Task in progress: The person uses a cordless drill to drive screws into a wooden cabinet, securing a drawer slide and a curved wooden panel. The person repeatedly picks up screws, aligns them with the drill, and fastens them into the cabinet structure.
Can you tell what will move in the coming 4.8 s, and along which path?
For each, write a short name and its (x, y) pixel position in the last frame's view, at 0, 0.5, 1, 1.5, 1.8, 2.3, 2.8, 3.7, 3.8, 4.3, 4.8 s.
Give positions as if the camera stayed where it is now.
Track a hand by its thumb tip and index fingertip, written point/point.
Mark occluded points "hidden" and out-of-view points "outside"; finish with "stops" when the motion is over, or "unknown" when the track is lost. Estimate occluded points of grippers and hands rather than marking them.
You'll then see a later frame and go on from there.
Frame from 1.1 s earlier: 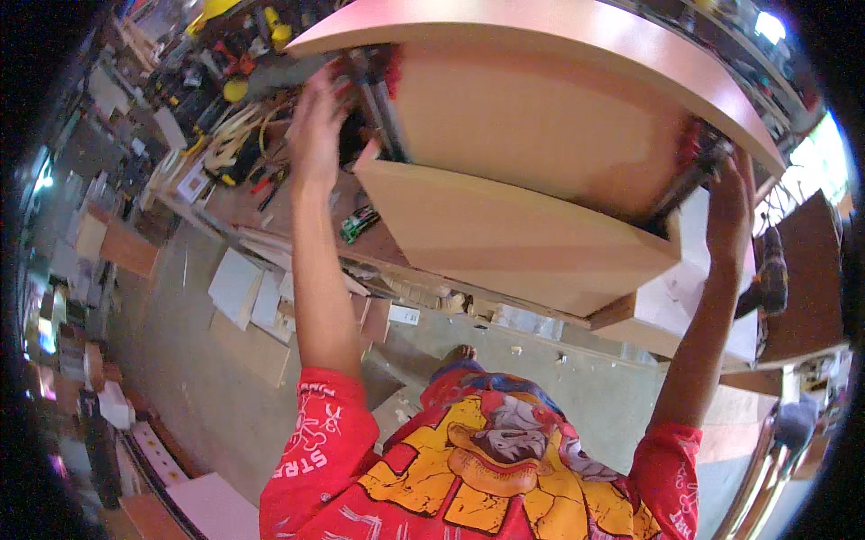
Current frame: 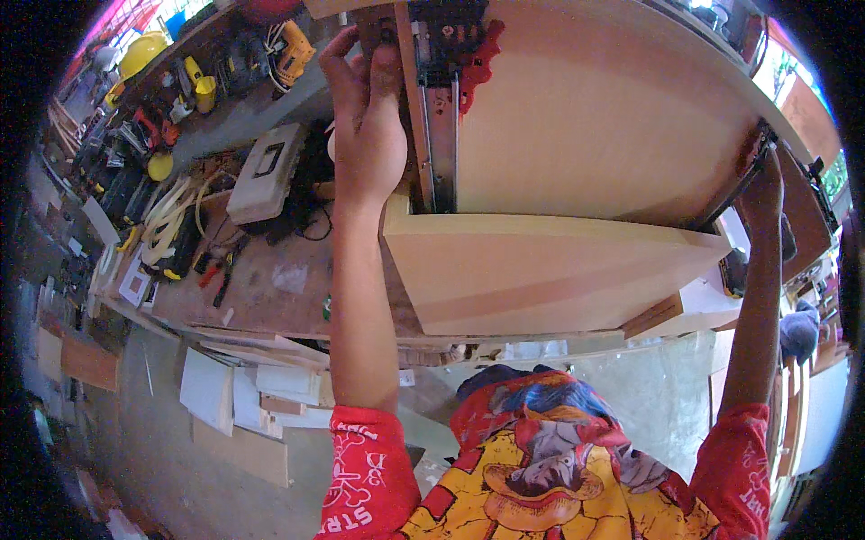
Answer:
wooden drawer with front panel and slides: (588, 108) (600, 120) (593, 111) (674, 105) (696, 132) (818, 166) hidden (835, 207) (839, 214) (819, 183) (539, 109)
small flat spacer board with red end: hidden hidden hidden hidden hidden (793, 152) (793, 125) (687, 219) (696, 233) (720, 235) (768, 240)
left hand: (385, 48)/(358, 30) (374, 67)/(366, 45) (258, 60)/(296, 48) (226, 83)/(236, 12) unknown
right hand: (759, 151)/(747, 128) (754, 154)/(748, 134) (742, 120)/(732, 107) (762, 142)/(743, 111) (771, 148)/(758, 102) (771, 116)/(736, 47) (778, 110)/(735, 40) (649, 201)/(672, 164) (656, 210)/(676, 172) unknown

